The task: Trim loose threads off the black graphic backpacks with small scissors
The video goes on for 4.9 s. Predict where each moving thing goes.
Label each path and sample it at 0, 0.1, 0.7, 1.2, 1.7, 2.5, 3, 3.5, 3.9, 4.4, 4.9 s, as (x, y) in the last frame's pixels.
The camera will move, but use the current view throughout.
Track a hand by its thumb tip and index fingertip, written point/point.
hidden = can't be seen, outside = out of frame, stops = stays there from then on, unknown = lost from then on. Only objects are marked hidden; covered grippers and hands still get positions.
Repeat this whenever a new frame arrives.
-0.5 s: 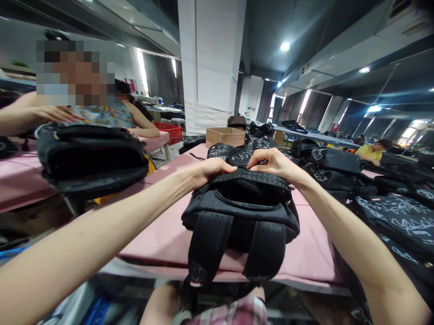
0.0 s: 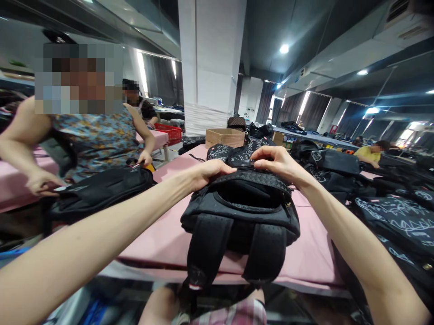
black backpack with white graphics: (241, 212) (240, 212) (240, 215) (242, 210) (239, 214) (232, 232) (228, 232) stops
small thread scissors: hidden hidden hidden (269, 165) (280, 164) (216, 181) (212, 184) hidden hidden hidden hidden
left hand: (241, 175)/(239, 177) (241, 175)/(238, 177) (238, 177)/(238, 176) (230, 161)/(225, 165) (210, 186)/(213, 187) (194, 183)/(193, 194) (194, 182)/(193, 193) (193, 181)/(193, 195) (196, 198)/(204, 196) (189, 190)/(195, 197) (181, 182)/(187, 189)
right hand: (253, 165)/(252, 164) (255, 166)/(252, 159) (250, 154)/(251, 159) (256, 173)/(258, 176) (264, 170)/(262, 172) (216, 180)/(217, 178) (213, 182)/(215, 182) (215, 181)/(218, 182) (215, 181)/(217, 181) (211, 183)/(214, 182) (209, 186)/(212, 187)

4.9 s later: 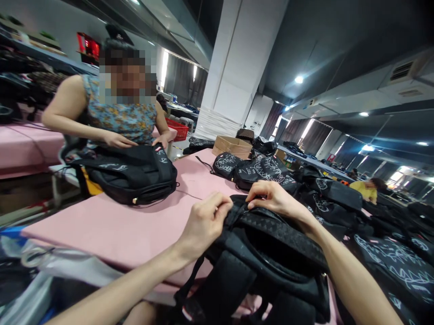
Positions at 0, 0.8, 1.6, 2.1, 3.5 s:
black backpack with white graphics: (264, 262) (263, 262) (263, 265) (263, 265) (261, 270)
left hand: (222, 198)/(224, 205) (228, 218)/(235, 215) (226, 208)/(224, 219) (217, 224)/(221, 227) (227, 206)/(218, 217)
right hand: (246, 207)/(247, 207) (249, 206)/(247, 205) (246, 211)/(246, 209) (246, 210)/(245, 207) (234, 217)/(234, 214)

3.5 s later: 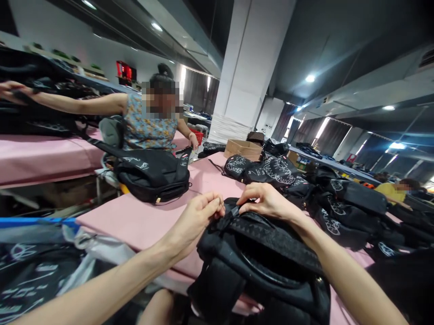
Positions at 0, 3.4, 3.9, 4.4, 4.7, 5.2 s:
black backpack with white graphics: (261, 264) (355, 321) (321, 295) (294, 276) (292, 270) outside
small thread scissors: hidden outside hidden hidden outside (358, 235)
right hand: (237, 211)/(238, 209) outside unknown

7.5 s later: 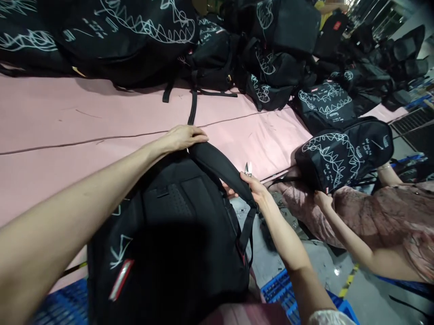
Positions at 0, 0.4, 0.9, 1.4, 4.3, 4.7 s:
black backpack with white graphics: (173, 235) (172, 255) (167, 262) (169, 252) (170, 259) (183, 274)
small thread scissors: (248, 170) (248, 170) (244, 178) (241, 178) (288, 276) outside
left hand: (208, 137)/(203, 135) (150, 243)/(131, 207) (11, 192)/(34, 199) (27, 188)/(50, 189) outside/(134, 324) outside
right hand: (239, 173)/(227, 180) (240, 174)/(226, 181) (234, 180)/(223, 185) (232, 181)/(221, 184) (281, 275)/(278, 272) outside/(238, 310)

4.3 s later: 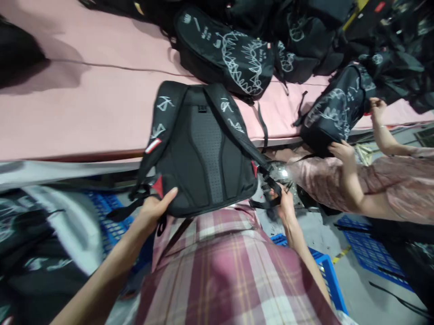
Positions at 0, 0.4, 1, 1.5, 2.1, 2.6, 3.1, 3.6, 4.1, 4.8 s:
black backpack with white graphics: (205, 149) (217, 150) (220, 150) (221, 151) (220, 150) (222, 149) (223, 144) (223, 144) (219, 139) (220, 142)
small thread scissors: (287, 188) (253, 203) (286, 185) (281, 177) (282, 176) (285, 177) (280, 176) (276, 179) stops
left hand: (178, 190)/(175, 188) (199, 182)/(196, 194) (203, 182)/(198, 200) (206, 183)/(201, 198) (207, 185)/(203, 195) (221, 217)/(201, 219) (267, 173)/(265, 173) (269, 175)/(267, 177) (266, 172)/(266, 175) (265, 174)/(264, 176)
right hand: (281, 187)/(279, 185) (251, 201)/(248, 190) (275, 184)/(276, 178) (273, 178)/(279, 173) (278, 176)/(277, 178) (276, 176)/(277, 175) (276, 174)/(276, 176) (277, 175)/(273, 174) (273, 178)/(268, 174) (274, 180)/(271, 177)

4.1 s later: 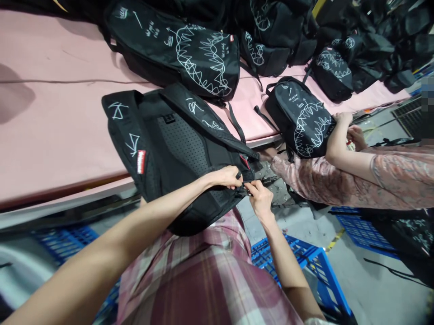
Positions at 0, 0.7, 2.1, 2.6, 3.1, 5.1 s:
black backpack with white graphics: (180, 158) (181, 160) (182, 167) (181, 171) (174, 174) (166, 176)
small thread scissors: (248, 190) (251, 191) hidden (249, 185) (236, 190) (188, 144)
left hand: (240, 186)/(241, 188) (239, 188)/(240, 189) (106, 236)/(128, 234) (145, 192)/(148, 189) unknown
right hand: (250, 189)/(245, 186) (252, 191)/(248, 188) (200, 228)/(199, 230) (241, 186)/(246, 177) (231, 192)/(234, 183) (192, 138)/(173, 138)

